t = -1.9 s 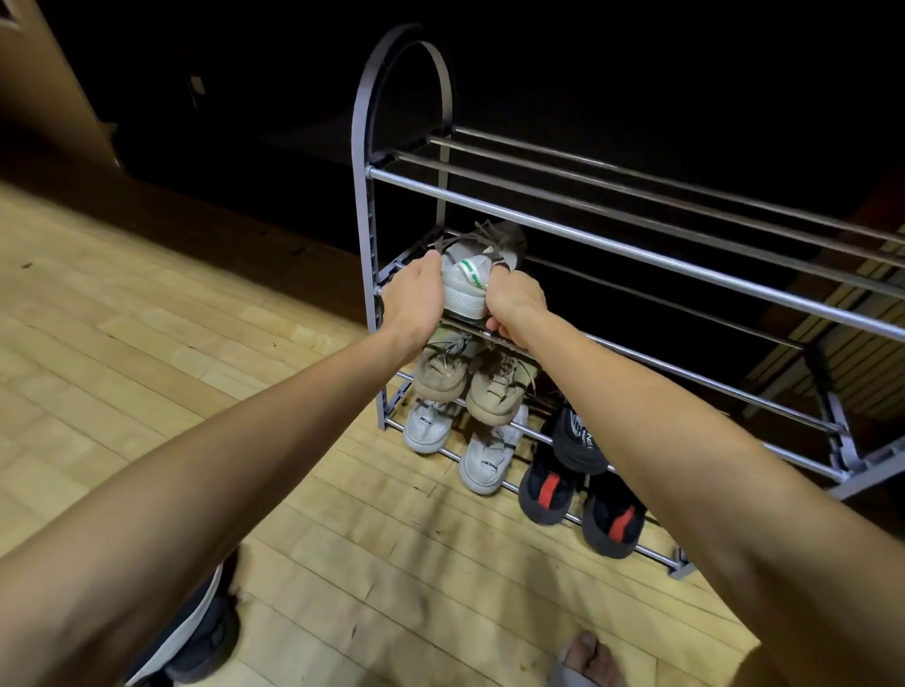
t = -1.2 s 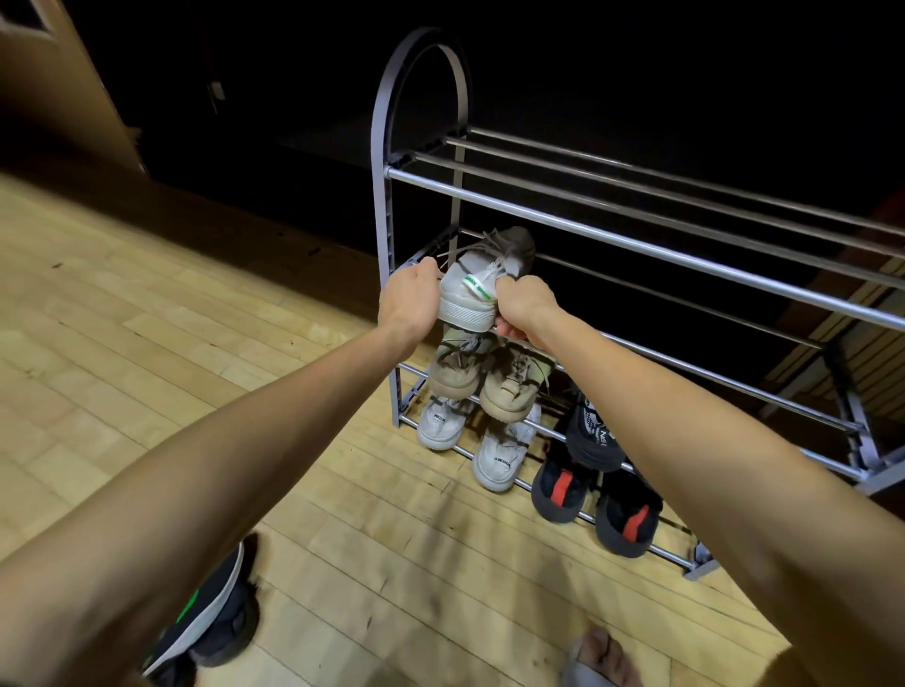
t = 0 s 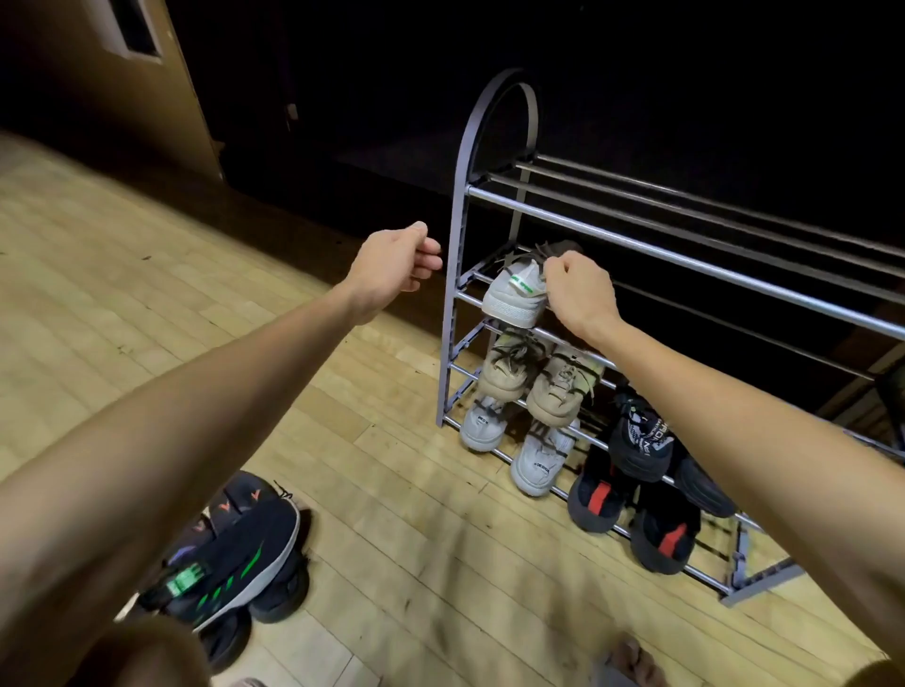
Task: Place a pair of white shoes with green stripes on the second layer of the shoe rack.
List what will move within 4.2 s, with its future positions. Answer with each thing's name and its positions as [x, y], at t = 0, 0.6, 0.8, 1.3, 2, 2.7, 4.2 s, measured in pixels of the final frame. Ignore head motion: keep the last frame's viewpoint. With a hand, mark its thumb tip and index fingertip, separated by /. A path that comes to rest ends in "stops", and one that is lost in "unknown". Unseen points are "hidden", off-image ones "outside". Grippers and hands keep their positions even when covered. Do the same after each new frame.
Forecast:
left hand: [421, 230]/[444, 252] [83, 453]/[121, 462] [0, 548]/[41, 545] outside outside outside outside
right hand: [554, 261]/[548, 287] [288, 390]/[282, 427] [242, 463]/[234, 502] [166, 569]/[167, 616] [60, 672]/outside [70, 673]/outside [121, 571]/[125, 609]

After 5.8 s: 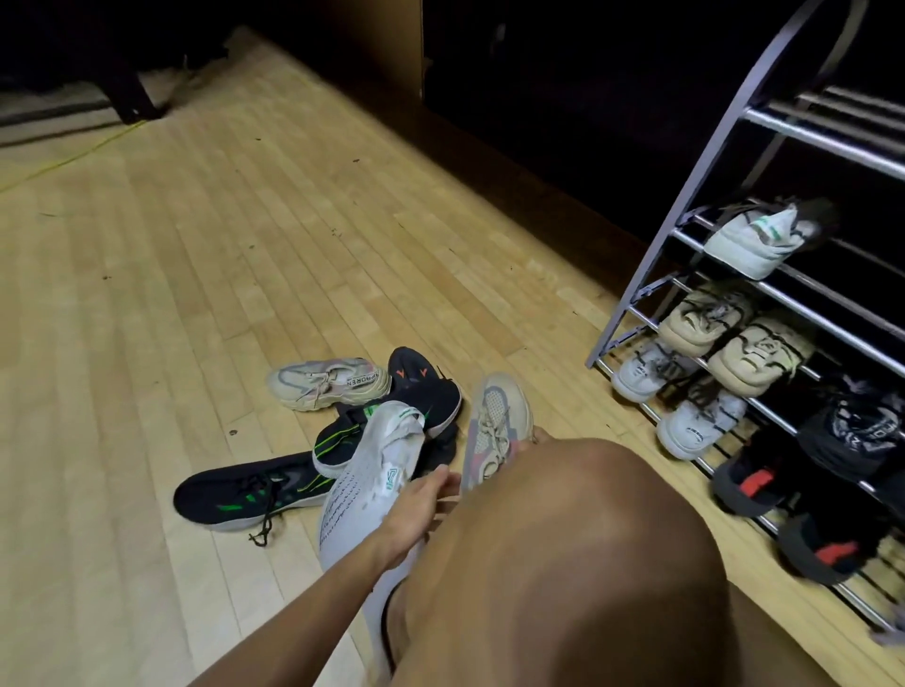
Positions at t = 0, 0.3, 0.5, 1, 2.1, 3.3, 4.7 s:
white shoe with green stripes: [371, 482] [368, 479] [382, 486] [377, 487] [553, 302] [876, 287] [845, 274]
beige shoe with letters: hidden [482, 444] [469, 458] [458, 464] [501, 478] stops
left hand: [447, 473]/[467, 491] [414, 443]/[426, 457] [383, 434]/[385, 425] [368, 465]/[361, 445] [583, 253]/[609, 259] outside [776, 229]/[765, 249]

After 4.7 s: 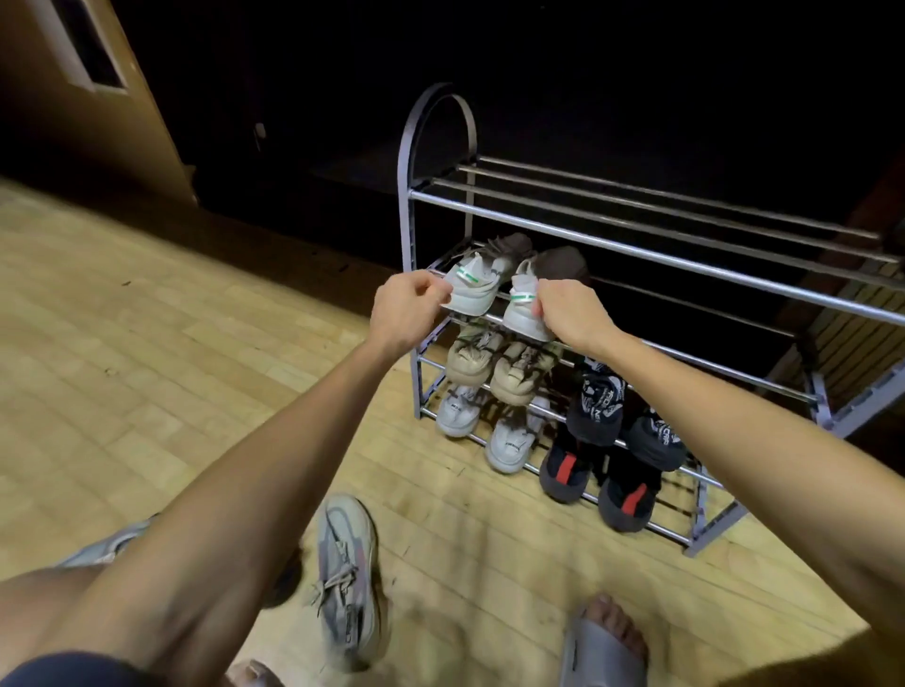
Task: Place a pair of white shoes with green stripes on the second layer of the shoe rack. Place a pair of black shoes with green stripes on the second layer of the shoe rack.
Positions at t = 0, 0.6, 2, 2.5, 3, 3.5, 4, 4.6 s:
black shoe with green stripes: [202, 579] [202, 579] [205, 578] [223, 546] [361, 450] [561, 417] [709, 374] [742, 366]
left hand: [448, 284]/[452, 300] [195, 422]/[216, 421] [144, 613]/[127, 640] [185, 563]/[195, 582] [322, 487]/[338, 499] [511, 451]/[523, 461] [668, 393]/[664, 412] [704, 371]/[692, 365]
right hand: [546, 290]/[537, 317] [367, 375]/[373, 423] [290, 526]/[286, 564] [279, 529]/[281, 569] [371, 497]/[374, 516] [569, 477]/[575, 503] [735, 395]/[726, 429] [772, 372]/[769, 411]

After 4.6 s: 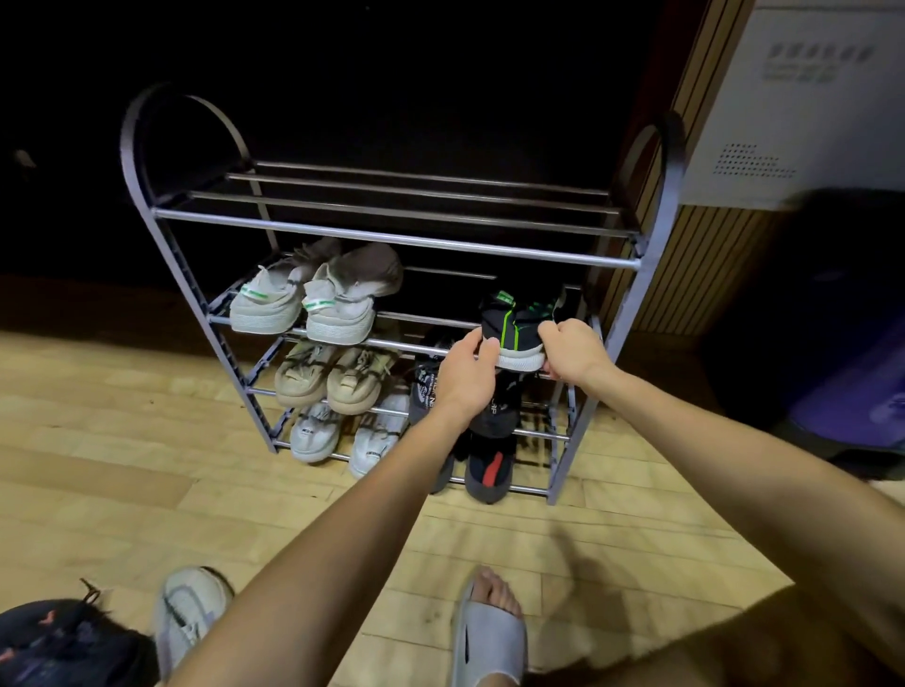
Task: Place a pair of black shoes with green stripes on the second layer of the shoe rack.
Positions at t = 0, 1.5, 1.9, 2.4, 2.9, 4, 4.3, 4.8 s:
black shoe with green stripes: outside outside outside outside outside outside outside [152, 569]
left hand: [494, 339]/[491, 335] [25, 539]/[59, 535] outside outside outside outside outside [129, 608]/[153, 608]
right hand: [549, 327]/[551, 363] [182, 456]/[186, 495] [62, 597]/[55, 639] [16, 683]/outside outside [41, 686]/outside [79, 624]/[87, 654] [214, 550]/[210, 560]

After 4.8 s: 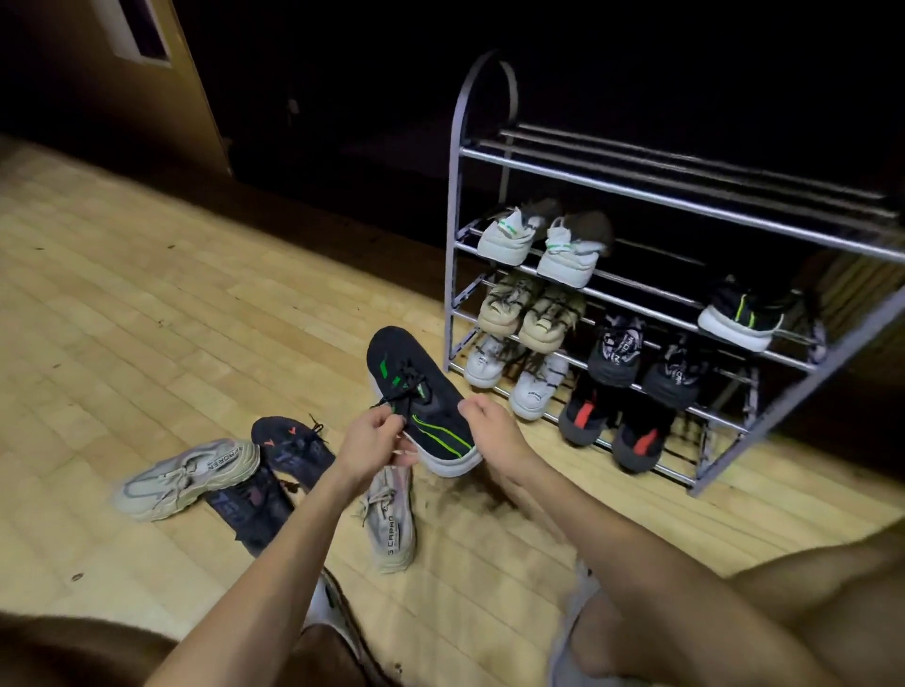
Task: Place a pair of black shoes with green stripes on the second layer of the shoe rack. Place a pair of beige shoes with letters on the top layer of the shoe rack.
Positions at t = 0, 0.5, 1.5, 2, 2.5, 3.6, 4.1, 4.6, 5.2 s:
black shoe with green stripes: [421, 401] [553, 352] [677, 277] [656, 281] [651, 287] stops
beige shoe with letters: [390, 516] [390, 516] [390, 516] [390, 516] [390, 516] [390, 516] [390, 516] [390, 516] [394, 492]
left hand: [398, 423]/[411, 429] [518, 367]/[525, 382] [675, 291]/[677, 281] [644, 288]/[647, 281] [609, 276]/[605, 269] [304, 399]/[310, 406] [318, 495]/[326, 505] [354, 515]/[360, 520] [369, 504]/[371, 505]
right hand: [461, 404]/[453, 411] [595, 393]/[586, 377] [713, 290]/[708, 285] [688, 287]/[686, 289] [678, 284]/[688, 284] [422, 371]/[412, 387] [420, 463]/[426, 484] [415, 507]/[427, 530] [413, 503]/[427, 508]

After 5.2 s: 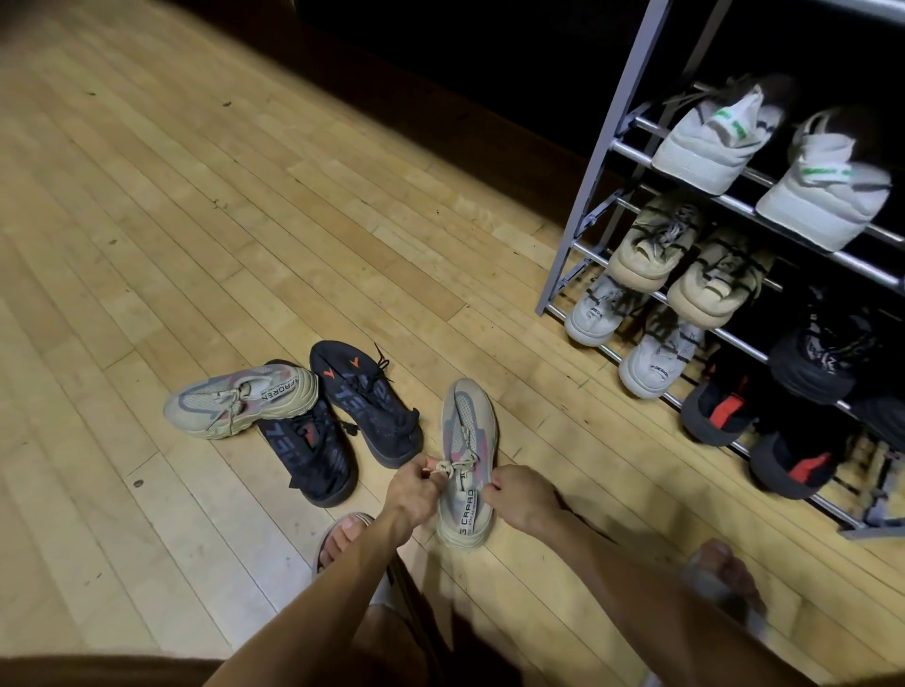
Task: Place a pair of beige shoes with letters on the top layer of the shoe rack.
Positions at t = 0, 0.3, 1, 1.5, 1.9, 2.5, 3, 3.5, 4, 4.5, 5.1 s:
beige shoe with letters: [467, 462] [487, 444] [657, 152] outside outside outside outside outside hidden hidden hidden
beige shoe with letters: [242, 399] [242, 399] [242, 399] [242, 399] [242, 399] [242, 399] [242, 399] [242, 399] [242, 399] [242, 399] [163, 372]
left hand: [438, 475]/[440, 478] [465, 469]/[459, 445] [580, 214]/[582, 152] outside outside outside outside outside [170, 186]/[202, 199] [159, 324]/[178, 333] [163, 349]/[172, 362]
right hand: [489, 486]/[508, 500] [508, 467]/[531, 487] [695, 218]/[754, 251] outside outside outside outside outside [334, 100]/[334, 170] [270, 320]/[297, 341] [281, 384]/[304, 383]

